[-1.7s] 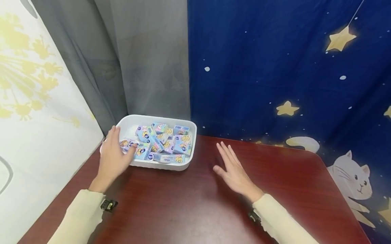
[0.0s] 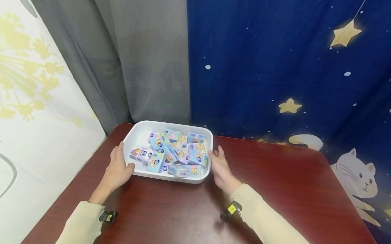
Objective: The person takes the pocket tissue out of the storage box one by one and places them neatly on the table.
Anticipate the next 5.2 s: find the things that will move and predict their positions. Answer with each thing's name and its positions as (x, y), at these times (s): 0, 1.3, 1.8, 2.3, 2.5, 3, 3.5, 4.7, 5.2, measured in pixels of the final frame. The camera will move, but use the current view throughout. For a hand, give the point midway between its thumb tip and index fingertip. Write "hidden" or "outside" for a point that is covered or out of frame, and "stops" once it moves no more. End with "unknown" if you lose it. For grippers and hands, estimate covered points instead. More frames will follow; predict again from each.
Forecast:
white plastic storage box: (169, 152) (201, 189) (206, 206) (213, 213) stops
light blue pocket tissue pack: (188, 171) (188, 171) (188, 171) (188, 171) (188, 171) (188, 171) (188, 171) (242, 234) (255, 205)
left hand: (121, 153) (151, 182) (156, 179) (162, 180) (163, 179) (167, 174) (169, 173) stops
right hand: (211, 149) (246, 183) (257, 198) (264, 209) (265, 210) (269, 192) (234, 200) outside (248, 205)

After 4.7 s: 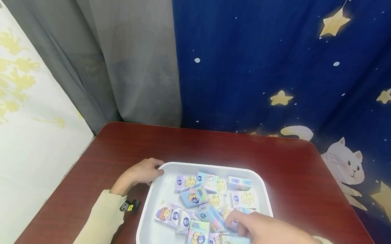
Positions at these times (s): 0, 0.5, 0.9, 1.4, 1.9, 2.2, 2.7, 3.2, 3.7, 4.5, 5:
light blue pocket tissue pack: (235, 239) (248, 205) (257, 173) (266, 156) (267, 153) (263, 152) (258, 150) stops
right hand: outside (242, 200) (254, 172) (264, 156) (264, 150) (261, 153) (258, 152) (256, 153) (258, 154) (261, 154) (265, 163)

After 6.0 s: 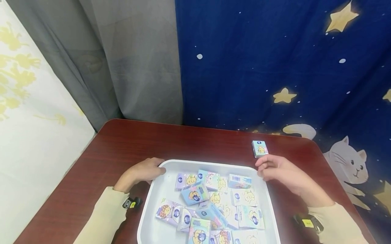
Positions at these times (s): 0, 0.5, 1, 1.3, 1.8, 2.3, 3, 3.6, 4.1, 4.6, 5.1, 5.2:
pastel blue-green pocket tissue pack: (199, 233) (199, 233) (199, 233) (199, 233) (199, 232) (199, 232) (215, 213) (231, 193) (246, 171) (262, 157) (272, 149) (274, 149)
right hand: (254, 171) (225, 191) (202, 218) (194, 226) (189, 231) (192, 230) (212, 208) (230, 187) (249, 169) (263, 155) (272, 149) (273, 150)

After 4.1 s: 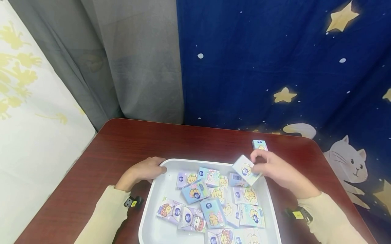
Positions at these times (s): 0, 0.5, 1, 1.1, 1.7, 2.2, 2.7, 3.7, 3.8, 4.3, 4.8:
pastel blue-green pocket tissue pack: (247, 170) (262, 156) (272, 149) (274, 149) (278, 150) (276, 149) stops
right hand: (249, 168) (264, 154) (272, 149) (273, 149) (278, 151) (279, 151) (278, 151) (277, 151) (278, 151) (274, 151) (251, 163)

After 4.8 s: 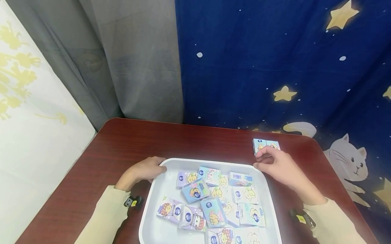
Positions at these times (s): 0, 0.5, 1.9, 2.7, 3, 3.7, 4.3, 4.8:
light blue pocket tissue pack: (213, 213) (213, 213) (216, 210) (230, 191) (236, 180) (255, 155) (271, 147) (283, 145)
right hand: (251, 162) (225, 183) (215, 206) (225, 186) (233, 174) (256, 150) (272, 145) (286, 145)

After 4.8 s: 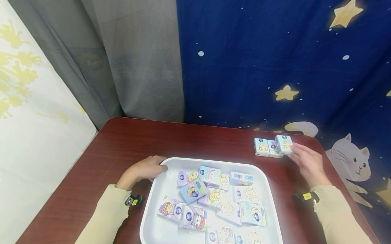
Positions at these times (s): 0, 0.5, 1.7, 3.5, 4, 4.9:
light blue pocket tissue pack: (285, 144) (292, 148) stops
right hand: (288, 145) (293, 149) (295, 152) (239, 189) (239, 211) (243, 209)

